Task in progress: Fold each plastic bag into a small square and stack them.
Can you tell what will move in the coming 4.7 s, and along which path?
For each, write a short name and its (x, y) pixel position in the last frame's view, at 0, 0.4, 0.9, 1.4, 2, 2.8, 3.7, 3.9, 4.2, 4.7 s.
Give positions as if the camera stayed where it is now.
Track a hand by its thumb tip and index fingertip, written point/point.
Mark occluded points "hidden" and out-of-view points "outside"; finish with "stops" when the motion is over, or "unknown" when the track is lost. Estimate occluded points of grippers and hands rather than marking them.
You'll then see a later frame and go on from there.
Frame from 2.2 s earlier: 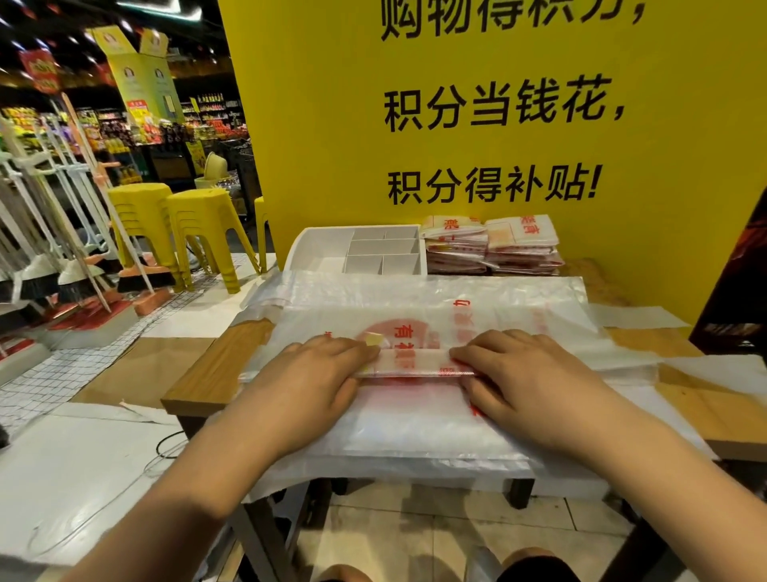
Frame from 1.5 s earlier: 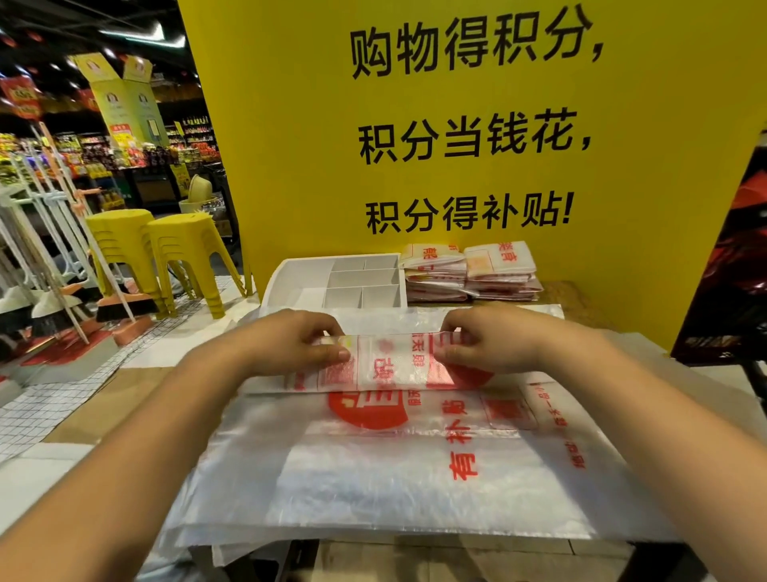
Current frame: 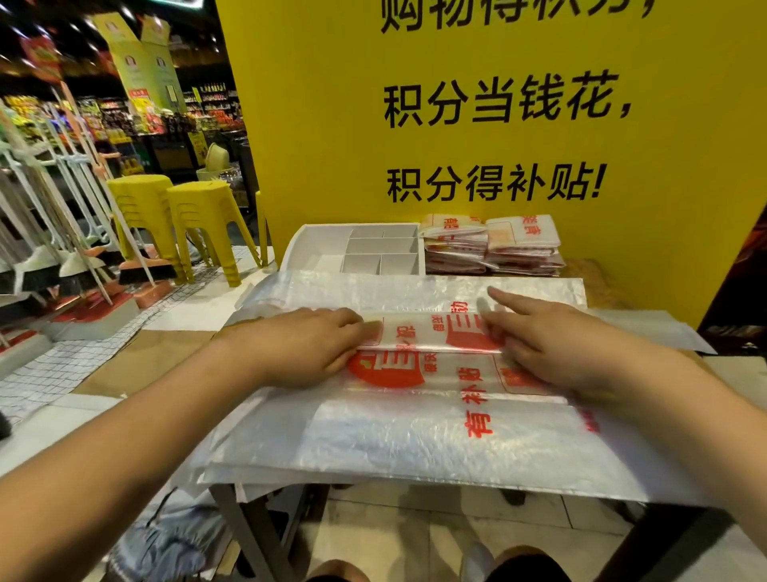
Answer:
translucent plastic bag with red print: (425, 332) (411, 291) (401, 345) (387, 405) (394, 412) (395, 416) (401, 410) (410, 406) (400, 415) (387, 401)
left hand: (359, 352)/(379, 316) (349, 251)/(360, 230) (392, 399)/(388, 328) (385, 492)/(394, 453) (387, 540)/(410, 555) (389, 511)/(387, 475) (424, 562)/(416, 502) (384, 537)/(398, 437) (379, 453)/(402, 420) (377, 446)/(400, 408)
right hand: (491, 343)/(479, 306) (477, 290)/(478, 293) (417, 299)/(411, 311) (441, 545)/(413, 483) (415, 521)/(421, 539) (422, 538)/(451, 449) (442, 523)/(456, 443) (457, 524)/(465, 446) (470, 546)/(464, 451) (426, 480)/(397, 414)

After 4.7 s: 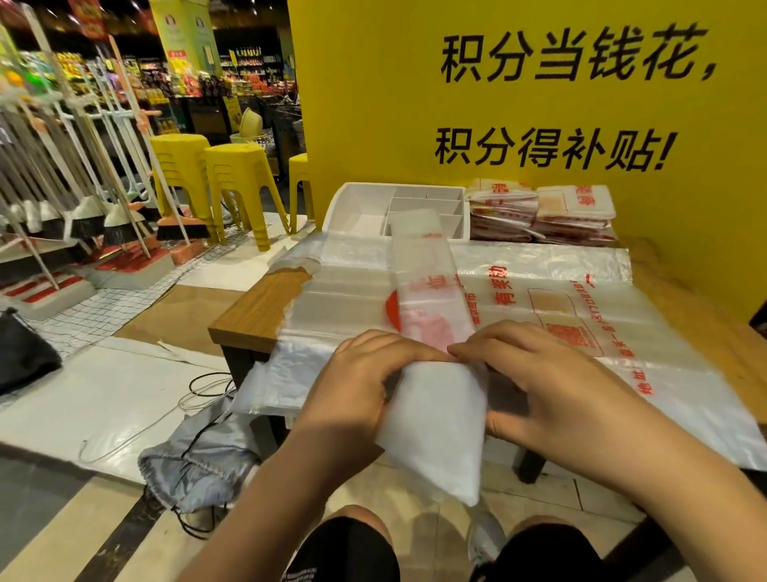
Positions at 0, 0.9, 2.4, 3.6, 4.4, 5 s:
translucent plastic bag with red print: (435, 342) (437, 304) (427, 317) (439, 287) (427, 313) (433, 317)
left hand: (422, 384)/(448, 350) (418, 340)/(420, 322) (429, 363)/(416, 302) (425, 317)/(430, 313) (423, 321)/(418, 291) (432, 351)/(427, 291)
right hand: (470, 418)/(445, 355) (450, 332)/(466, 344) (460, 358)/(436, 297) (452, 315)/(455, 332) (437, 315)/(431, 264) (458, 358)/(439, 284)

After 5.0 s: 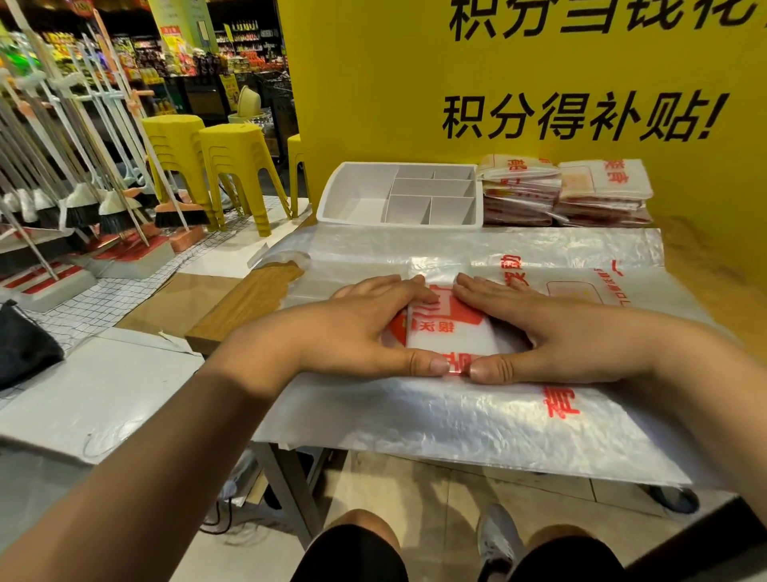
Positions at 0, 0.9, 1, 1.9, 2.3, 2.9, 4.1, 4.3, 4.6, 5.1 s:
translucent plastic bag with red print: (443, 322) (472, 287) (471, 265) (451, 302) (454, 300) (480, 301) (475, 309) (486, 330) (485, 331) (515, 313)
left hand: (444, 365)/(436, 289) (436, 316)/(444, 296) (437, 299)/(434, 297) (452, 310)/(434, 297) (453, 334)/(436, 304) (452, 292)/(460, 275) (445, 286)/(431, 278) (469, 296)/(453, 290) (478, 327)/(460, 265) (468, 290)/(447, 269)
right hand: (474, 374)/(450, 282) (470, 321)/(461, 311) (463, 302)/(456, 285) (453, 297)/(455, 281) (472, 329)/(455, 267) (480, 296)/(483, 291) (484, 311)/(485, 293) (491, 303)/(503, 326) (488, 285)/(491, 267) (530, 273)/(534, 280)

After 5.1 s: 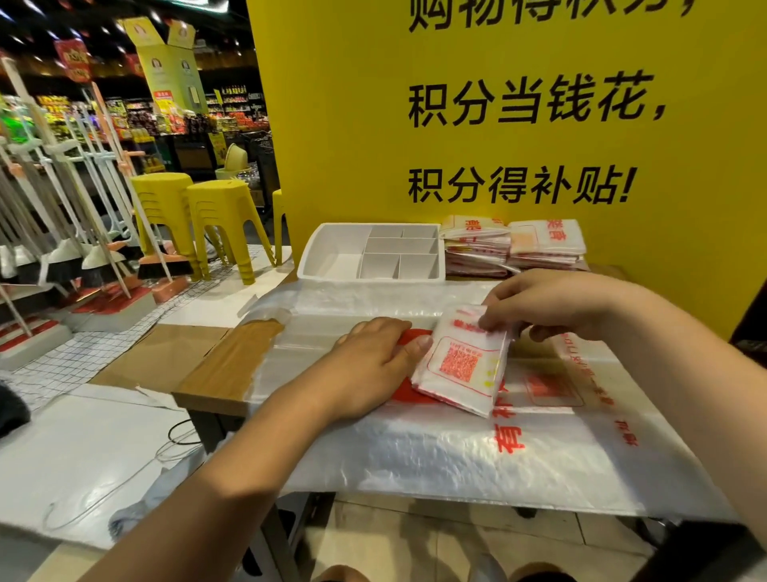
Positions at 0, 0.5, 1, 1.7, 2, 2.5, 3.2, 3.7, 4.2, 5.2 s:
translucent plastic bag with red print: (464, 360) (551, 212) (543, 221) (559, 226) (583, 290) stops
translucent plastic bag with red print: (467, 422) (467, 422) (467, 422) (467, 422) (467, 422) (467, 422) (449, 403) (456, 400) (449, 380) (461, 367)
left hand: (430, 339)/(415, 319) (448, 343)/(427, 314) (448, 342)/(429, 307) (444, 346)/(429, 313) (445, 348)/(429, 316) (443, 335)/(426, 333) (415, 477)/(427, 400) (387, 426)/(409, 406) (346, 378)/(360, 377) (416, 396)/(412, 332)
right hand: (485, 321)/(489, 327) (588, 224)/(584, 227) (571, 227)/(589, 234) (574, 232)/(593, 213) (591, 262)/(588, 221) (494, 384)/(481, 360) (492, 502)/(473, 403) (510, 457)/(487, 414) (554, 404)/(553, 406) (573, 326)/(585, 355)

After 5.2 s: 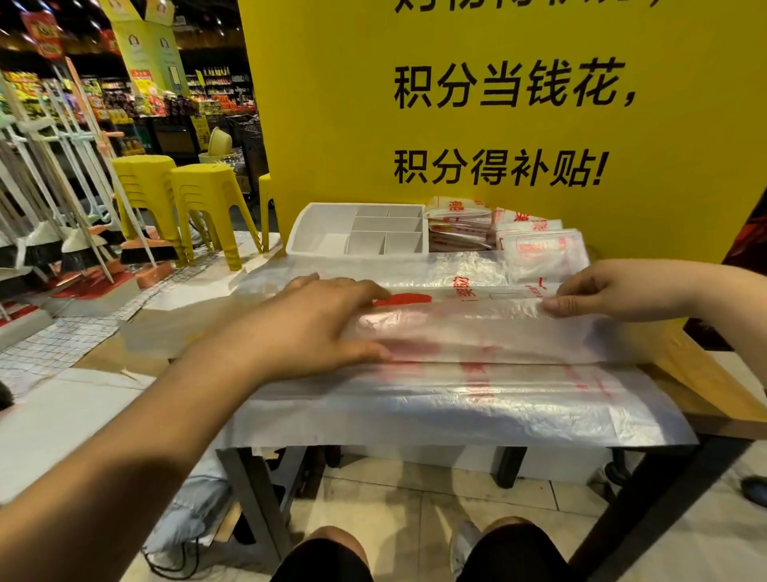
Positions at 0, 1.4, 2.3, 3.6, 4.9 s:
translucent plastic bag with red print: (437, 326) (433, 334) (428, 322) (434, 328) (424, 297)
left hand: (396, 351)/(393, 297) (367, 366)/(374, 316) (349, 305)/(351, 307) (368, 336)/(370, 299) (362, 290)/(358, 284)
right hand: (539, 290)/(551, 320) (543, 365)/(546, 321) (520, 311)/(517, 324) (521, 336)/(509, 309) (494, 286)/(479, 268)

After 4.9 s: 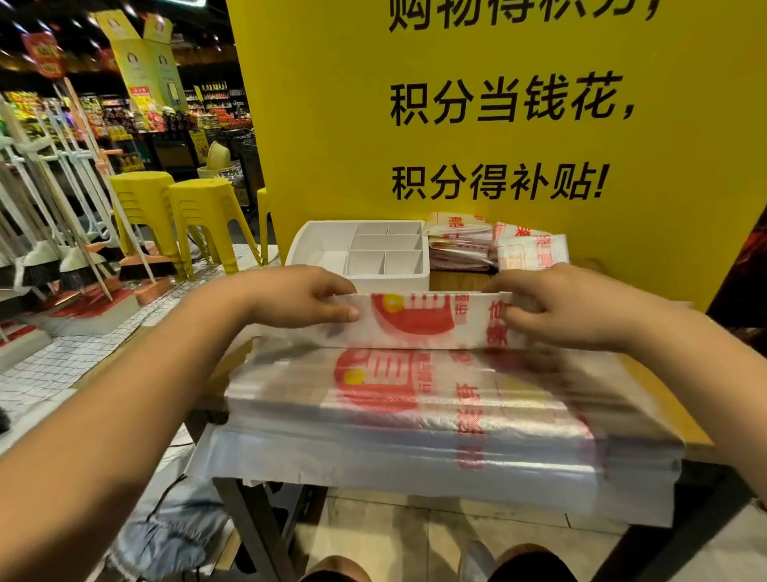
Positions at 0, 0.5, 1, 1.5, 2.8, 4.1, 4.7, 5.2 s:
translucent plastic bag with red print: (425, 319) (423, 323) (442, 332) (445, 331) (376, 357) (400, 377) (398, 349) (403, 346)
pile of flat plastic bags: (437, 406) (437, 406) (437, 406) (437, 406) (443, 403) (458, 365) stops
left hand: (362, 315)/(358, 308) (364, 328)/(387, 303) (385, 350)/(378, 313) (386, 349)/(365, 307) (362, 342)/(366, 316) (372, 443)/(404, 389) (409, 431)/(410, 415) (412, 388)/(395, 413)
right hand: (499, 309)/(482, 289) (479, 324)/(466, 295) (520, 350)/(504, 318) (527, 355)/(540, 314) (461, 396)/(452, 356) (453, 451)/(423, 400) (432, 427)/(425, 411) (430, 402)/(458, 429)

